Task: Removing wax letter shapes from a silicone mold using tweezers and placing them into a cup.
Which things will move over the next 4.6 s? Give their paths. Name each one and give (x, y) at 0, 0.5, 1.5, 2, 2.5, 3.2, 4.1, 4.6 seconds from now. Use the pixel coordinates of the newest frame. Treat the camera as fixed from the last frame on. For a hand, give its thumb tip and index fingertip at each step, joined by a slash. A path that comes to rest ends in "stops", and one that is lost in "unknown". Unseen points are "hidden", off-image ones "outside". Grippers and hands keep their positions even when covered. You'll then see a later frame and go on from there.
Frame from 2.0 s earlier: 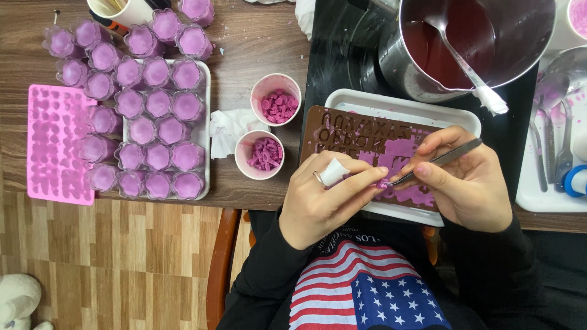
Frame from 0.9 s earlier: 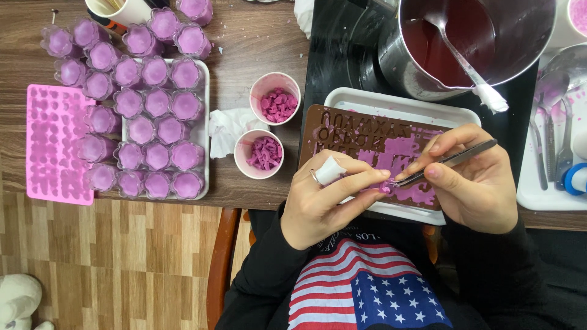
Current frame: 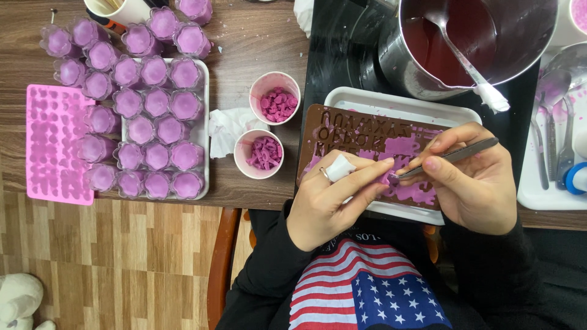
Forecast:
left hand: (384, 189)/(389, 161) (380, 181)/(385, 163) (383, 182)/(388, 167) (377, 178)/(383, 163) (375, 174)/(382, 158) (377, 177)/(382, 157) (377, 177)/(375, 153) (382, 183)/(379, 157)
right hand: (432, 160)/(434, 148) (431, 164)/(436, 156) (430, 163)/(432, 158) (428, 165)/(439, 162) (437, 156)/(440, 151) (438, 155)/(440, 152) (433, 164)/(442, 158) (438, 155)/(442, 142)

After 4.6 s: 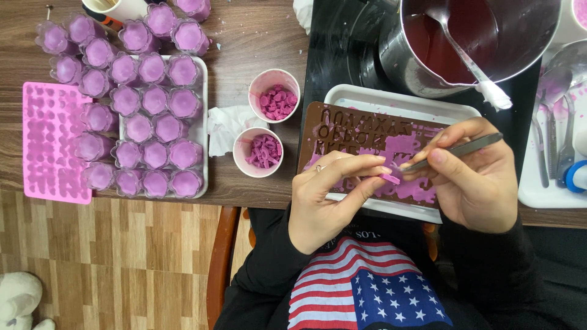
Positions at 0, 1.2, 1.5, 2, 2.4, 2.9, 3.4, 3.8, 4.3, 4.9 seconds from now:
metal tweezers: (452, 153) (451, 158) (453, 161) (457, 159) (439, 166) (439, 190) (450, 183) (448, 182) (430, 199) (407, 195)
pink wax letter: (390, 178) (389, 179) (389, 179) (385, 173) (383, 168) (384, 169) (394, 163) (385, 165) hidden hidden
left hand: (381, 181)/(379, 155) (381, 184)/(375, 154) (381, 182)/(374, 151) (377, 180)/(374, 153) (374, 173)/(375, 156) (379, 179)/(378, 160) (379, 171)/(383, 153) (381, 180)/(373, 149) (348, 187)/(338, 170) (259, 165)/(245, 153)
right hand: (437, 153)/(442, 139) (440, 158)/(443, 149) (438, 162)/(445, 154) (442, 156)/(450, 152) (419, 168)/(402, 159) (387, 174)/(393, 158) (396, 163)/(406, 150) (393, 166)/(402, 153) (382, 179)/(384, 158) (368, 176)/(367, 158)

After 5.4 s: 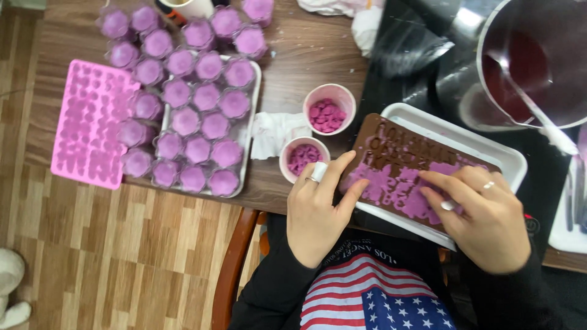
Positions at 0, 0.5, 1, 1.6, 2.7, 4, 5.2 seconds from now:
metal tweezers: (448, 204) (441, 197) (437, 196) (445, 194) (462, 222) (485, 241) (498, 202)
brown silicone alphabet mold: (420, 176) (421, 178) (432, 181) (431, 175) (437, 173) (425, 174) (425, 174)
pink wax letter: hidden hidden hidden hidden (424, 188) (439, 197) (412, 194)
left hand: (364, 184)/(350, 152) (391, 177)/(375, 133) (411, 202)/(395, 146) (409, 190)/(364, 117) (414, 188)/(358, 113) (441, 216)/(451, 180) (414, 208)/(392, 155)
right hand: (424, 196)/(424, 177) (427, 189)/(428, 166) (426, 189)/(429, 165) (427, 187)/(431, 164) (430, 195)/(434, 182) (436, 214)/(445, 201) (461, 198)/(486, 183)

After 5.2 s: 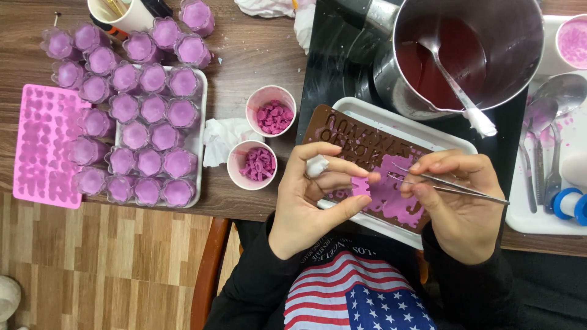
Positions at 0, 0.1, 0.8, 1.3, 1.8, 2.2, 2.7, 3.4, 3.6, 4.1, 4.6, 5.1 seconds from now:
pink wax letter: (360, 186) (361, 186) (359, 185) (372, 183) (374, 186) (380, 187) (385, 187) (379, 182) (374, 179) (379, 181) (375, 179) (376, 176)
left hand: (364, 200)/(338, 150) (363, 201)/(338, 155) (368, 196)/(365, 179) (369, 189)/(378, 171) (371, 196)/(371, 169) (371, 190)/(381, 171) (377, 193)/(388, 174) (371, 191)/(379, 168) (369, 191)/(374, 168) (376, 191)/(378, 166) (371, 187)/(369, 154) (369, 183)/(353, 140)
right hand: (416, 185)/(436, 168) (416, 183)/(436, 164) (420, 184)/(440, 165) (423, 188)/(451, 161) (423, 192)/(443, 163) (421, 188)/(438, 161) (421, 187)/(432, 163) (424, 186)/(440, 165) (422, 187)/(439, 167) (403, 198)/(413, 176) (408, 196)/(419, 173) (411, 194)/(430, 171)

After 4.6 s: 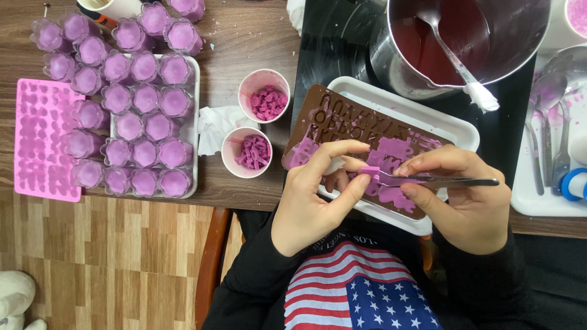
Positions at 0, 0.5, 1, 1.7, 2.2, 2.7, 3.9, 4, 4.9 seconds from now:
metal tweezers: (438, 182) (445, 181) (437, 178) (414, 227) (296, 183) (296, 182) (442, 178) (445, 181) (391, 199)
brown silicone alphabet mold: (367, 153) (367, 153) (367, 153) (367, 153) (367, 153) (367, 153) (402, 160) (405, 158) (406, 163)
pink wax letter: (370, 171) (370, 168) (367, 168) (308, 178) (236, 151) hidden hidden hidden hidden
left hand: (366, 180)/(362, 146) (363, 176)/(346, 132) (358, 176)/(345, 136) (305, 189)/(301, 170) (235, 157)/(230, 148) (238, 151)/(227, 138) (330, 170)/(324, 162) (331, 171)/(327, 164) (340, 178)/(316, 146)
right hand: (405, 188)/(416, 164) (408, 186)/(427, 161) (402, 184)/(412, 158) (371, 210)/(388, 197) (276, 173)/(278, 168) (282, 174)/(277, 166) (413, 178)/(414, 163) (414, 177)/(419, 166) (357, 191)/(364, 165)

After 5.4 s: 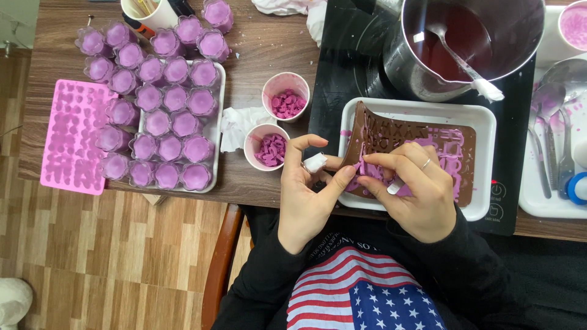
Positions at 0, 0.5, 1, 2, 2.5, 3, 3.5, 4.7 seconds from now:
metal tweezers: (395, 185) (391, 186) (397, 190) (434, 175) (432, 178) (477, 161) (454, 162) (445, 165)
pink wax letter: (362, 166) (364, 168) (362, 168) (398, 171) (393, 172) (387, 173) (383, 172) (392, 183)
left hand: (351, 171)/(325, 143) (351, 172)/(326, 148) (348, 174)/(324, 149) (389, 182)/(396, 150) (395, 191)/(407, 165) (392, 187)/(386, 162) (389, 184)/(386, 157) (397, 196)/(398, 170)
right hand: (361, 181)/(370, 158) (363, 179)/(367, 156) (366, 179)/(372, 163) (408, 169)/(408, 168) (398, 182)/(403, 174) (504, 153)/(455, 157) (441, 167)/(445, 154) (429, 169)/(430, 151)

